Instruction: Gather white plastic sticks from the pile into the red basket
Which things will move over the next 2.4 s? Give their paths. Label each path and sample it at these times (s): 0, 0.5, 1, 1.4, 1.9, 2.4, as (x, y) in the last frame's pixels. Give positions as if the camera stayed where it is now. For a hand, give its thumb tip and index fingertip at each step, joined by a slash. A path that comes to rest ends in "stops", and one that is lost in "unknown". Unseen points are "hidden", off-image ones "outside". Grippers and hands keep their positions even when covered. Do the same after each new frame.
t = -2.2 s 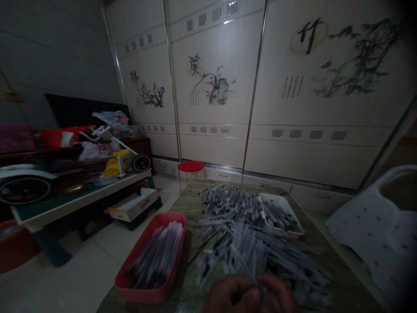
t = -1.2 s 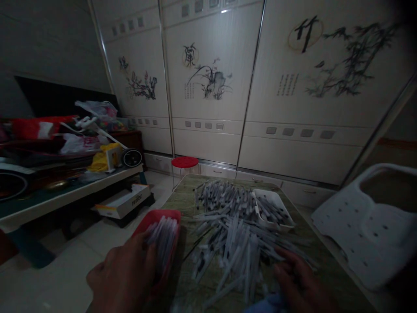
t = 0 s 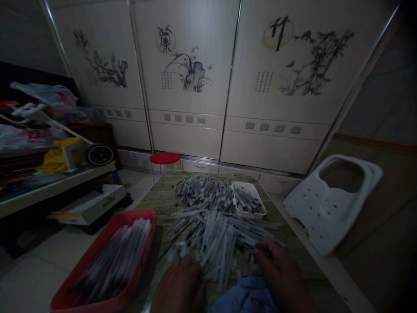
left hand: (199, 283)/(201, 289) (200, 270)/(199, 279) (199, 267)/(199, 278) (199, 265)/(199, 275) (201, 265)/(200, 276) (200, 260)/(201, 267)
right hand: (257, 249)/(254, 252) (266, 258)/(258, 259) (254, 267)/(246, 268) (262, 285)/(248, 275) (257, 278)/(247, 274) (251, 267)/(245, 268)

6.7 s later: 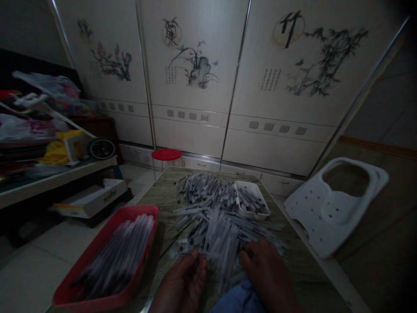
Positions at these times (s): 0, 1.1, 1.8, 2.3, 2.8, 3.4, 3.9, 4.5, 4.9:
translucent white plastic stick: hidden (202, 256) (206, 255) (213, 256) stops
right hand: (247, 253)/(246, 257) (249, 252)/(248, 258) (256, 242)/(249, 239) (248, 257)/(244, 258) (241, 263)/(238, 265) (241, 267)/(240, 267) (239, 261)/(236, 271) (240, 259)/(242, 279) (241, 260)/(243, 281)

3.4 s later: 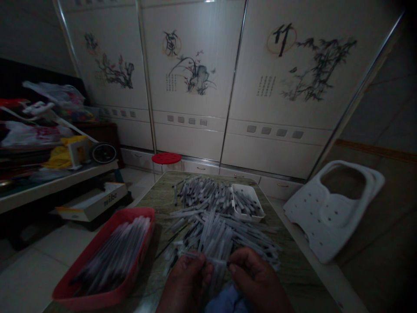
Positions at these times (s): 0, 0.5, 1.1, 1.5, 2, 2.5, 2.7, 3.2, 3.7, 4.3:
right hand: (231, 266)/(230, 267) (229, 261)/(227, 271) (229, 259)/(232, 278) (231, 259)/(232, 280) (229, 262)/(231, 289) (230, 261)/(230, 288) (229, 263)/(229, 280) stops

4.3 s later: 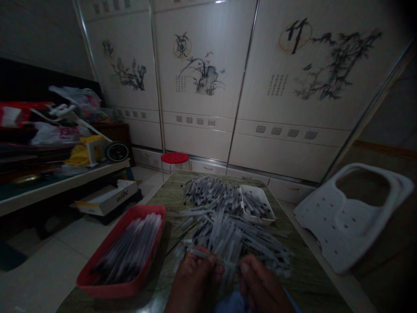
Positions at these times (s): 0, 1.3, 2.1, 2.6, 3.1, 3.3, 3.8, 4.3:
translucent white plastic stick: (213, 258) (224, 266) (275, 263) (310, 261) (332, 270) (333, 272) (316, 271) (266, 271)
left hand: (217, 256)/(208, 258) (225, 260)/(221, 265) (222, 258)/(222, 254) (247, 271)/(249, 271) (256, 262)/(257, 268) (257, 261)/(258, 266) (251, 264)/(244, 253) (235, 260)/(226, 257)

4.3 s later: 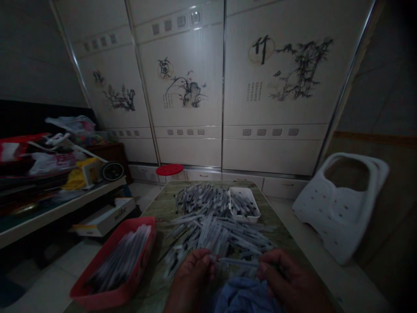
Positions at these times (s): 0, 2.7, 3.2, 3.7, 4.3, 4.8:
translucent white plastic stick: (238, 262) (217, 274) (200, 251) (124, 239) hidden hidden
left hand: (212, 256)/(207, 256) (201, 251)/(202, 244) (209, 262)/(206, 275) (121, 246)/(122, 243) (170, 256)/(172, 244) (196, 268)/(200, 264)

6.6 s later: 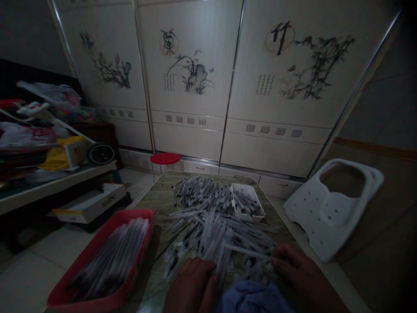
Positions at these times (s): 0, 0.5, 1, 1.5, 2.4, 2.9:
translucent white plastic stick: (249, 252) (234, 272) hidden hidden hidden hidden
translucent white plastic stick: hidden hidden hidden (200, 245) (192, 243) (189, 247)
left hand: (215, 280)/(219, 277) (212, 281)/(219, 272) (206, 262)/(209, 263) (198, 257)/(200, 251) (195, 258)/(197, 251) (198, 261)/(196, 253)
right hand: (274, 259)/(274, 268) (255, 271)/(257, 278) (263, 253)/(260, 256) (247, 249)/(246, 251) (244, 250)/(241, 252) (262, 259)/(248, 248)

